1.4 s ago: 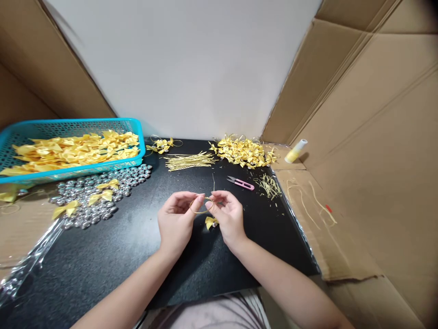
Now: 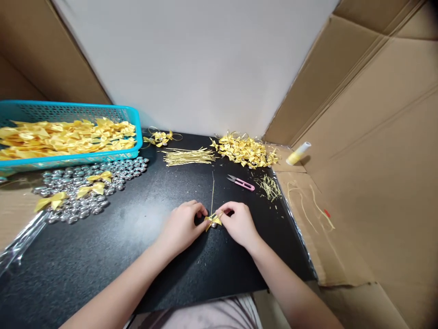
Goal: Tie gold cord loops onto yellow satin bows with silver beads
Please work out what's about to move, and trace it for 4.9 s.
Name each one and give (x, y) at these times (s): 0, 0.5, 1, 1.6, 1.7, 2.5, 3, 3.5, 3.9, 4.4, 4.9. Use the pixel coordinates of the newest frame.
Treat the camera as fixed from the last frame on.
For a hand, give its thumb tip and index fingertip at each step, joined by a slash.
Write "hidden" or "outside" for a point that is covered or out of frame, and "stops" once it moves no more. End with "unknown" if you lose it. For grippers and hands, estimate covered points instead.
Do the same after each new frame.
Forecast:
yellow satin bow with silver bead: (214, 221) (215, 214) (215, 213) (214, 212) (214, 212) (215, 213) (210, 208) (207, 204) (207, 197) (208, 199) (212, 199)
short gold cord: (213, 217) (215, 228) (220, 224) (219, 223) (219, 223) (213, 216) (206, 203) (200, 195) (200, 191) (201, 192) (204, 190)
thin threading wire: (213, 190) (212, 189) (213, 189) (214, 188) (214, 188) (212, 189) (216, 196) (221, 207) (223, 202) (228, 205) (222, 220)
left hand: (208, 220)/(205, 219) (211, 215)/(209, 219) (218, 219)/(217, 215) (217, 218)/(217, 216) (217, 218)/(217, 216) (213, 218)/(205, 219) (213, 212)/(199, 211) (209, 206)/(195, 206) (208, 201)/(198, 197) (210, 203)/(201, 192) (212, 201)/(202, 192)
right hand: (218, 214)/(213, 216) (218, 215)/(216, 220) (219, 213)/(218, 217) (218, 213)/(217, 218) (218, 213)/(218, 219) (216, 214)/(214, 210) (215, 209)/(212, 211) (244, 208)/(243, 213) (249, 200)/(250, 205) (243, 202)/(245, 205) (232, 229)/(234, 233)

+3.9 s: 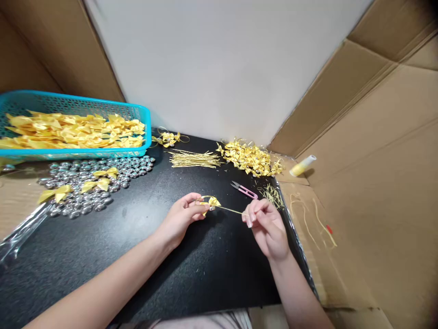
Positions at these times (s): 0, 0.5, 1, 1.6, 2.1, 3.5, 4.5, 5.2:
yellow satin bow with silver bead: (212, 203) (214, 206) (218, 206) (222, 198) (218, 203) (219, 213) stops
short gold cord: (205, 196) (208, 197) (211, 195) (215, 189) (208, 198) (207, 207) stops
thin threading wire: (231, 210) (232, 214) (226, 229) (227, 208) (225, 213) hidden (224, 223) (224, 224)
left hand: (213, 207)/(203, 202) (216, 210)/(207, 198) (219, 208)/(208, 198) (224, 202)/(212, 192) (219, 208)/(216, 199) (220, 213)/(216, 212) (219, 211)/(216, 211) (220, 210)/(213, 210)
right hand: (257, 211)/(257, 216) (249, 211)/(249, 215) (238, 239)/(238, 243) (236, 199)/(235, 205) (232, 203)/(229, 209) (226, 219)/(228, 228) (226, 216)/(227, 226) (226, 215)/(225, 225)

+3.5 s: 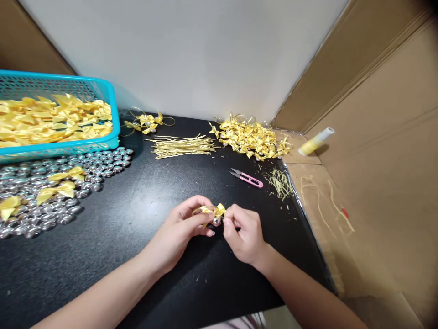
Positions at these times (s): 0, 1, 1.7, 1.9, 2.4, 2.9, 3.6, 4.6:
short gold cord: (199, 209) (200, 206) (198, 207) (200, 203) (202, 197) (206, 194) (202, 192) (200, 197)
right hand: (225, 219)/(229, 231) (225, 217)/(228, 229) (225, 216)/(226, 228) (225, 213)/(225, 226) (222, 215)/(222, 226) (222, 215)/(220, 225) (222, 215)/(220, 227) (224, 215)/(224, 226)

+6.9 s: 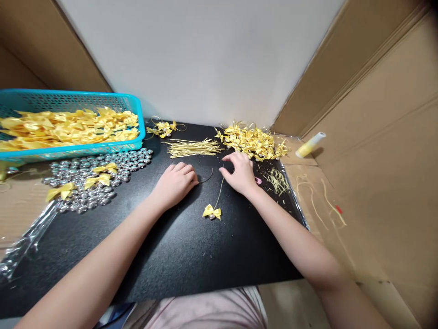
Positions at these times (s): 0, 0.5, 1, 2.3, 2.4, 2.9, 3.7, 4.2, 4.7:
short gold cord: (207, 178) (209, 204) (213, 193) (214, 190) (214, 192) (218, 199) (218, 202) stops
left hand: (199, 181)/(193, 184) (205, 208)/(204, 207) (208, 201)/(204, 207) (208, 192)/(206, 192) (209, 193)/(207, 193) (212, 198)/(211, 198) (215, 198)/(216, 203) stops
right hand: (220, 170)/(220, 162) (209, 198)/(211, 203) (212, 203)/(211, 187) (221, 194)/(223, 188) (220, 194)/(227, 188) (219, 194)/(226, 189) (220, 194)/(223, 192) (218, 196)/(220, 194) (218, 196)/(220, 194)

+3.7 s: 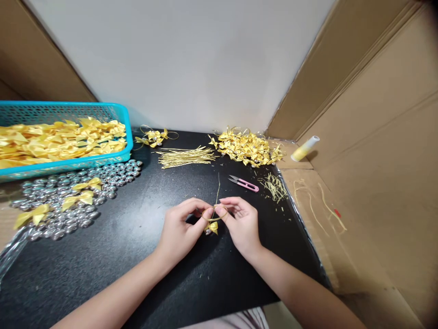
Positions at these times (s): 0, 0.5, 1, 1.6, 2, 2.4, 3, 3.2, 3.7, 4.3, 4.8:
left hand: (211, 211)/(213, 217) (210, 212)/(209, 217) (211, 212)/(212, 218) (208, 210)/(206, 220) (210, 212)/(210, 216) (209, 209)/(211, 213) (211, 212)/(213, 216) (211, 213)/(213, 215) (210, 211)/(211, 216) (207, 223)/(200, 223) (205, 215)/(204, 223)
right hand: (217, 207)/(219, 204) (214, 209)/(216, 207) (214, 209)/(216, 207) (213, 212)/(210, 211) (215, 210)/(212, 214) (215, 208)/(214, 214) (216, 208)/(214, 212) (216, 208)/(214, 213) (216, 209)/(212, 213) (219, 209)/(218, 216) (218, 214)/(216, 219)

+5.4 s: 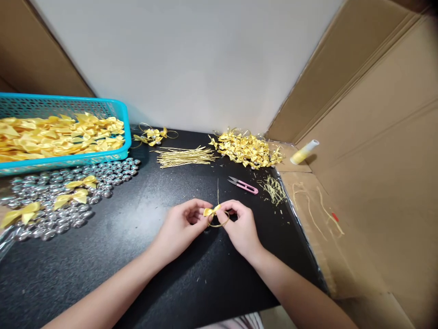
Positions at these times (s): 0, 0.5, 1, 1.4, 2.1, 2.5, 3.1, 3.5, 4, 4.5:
short gold cord: (218, 226) (217, 223) (216, 222) (214, 221) (215, 223) (215, 222) (216, 223) (217, 222) (216, 220) (210, 205)
right hand: (218, 211)/(218, 216) (217, 211)/(217, 215) (216, 213)/(216, 216) (217, 212)/(216, 216) (217, 212)/(217, 216) (217, 212)/(216, 216) (217, 211)/(217, 215) (217, 211)/(218, 215) (217, 211)/(217, 215) (216, 213)/(209, 206)

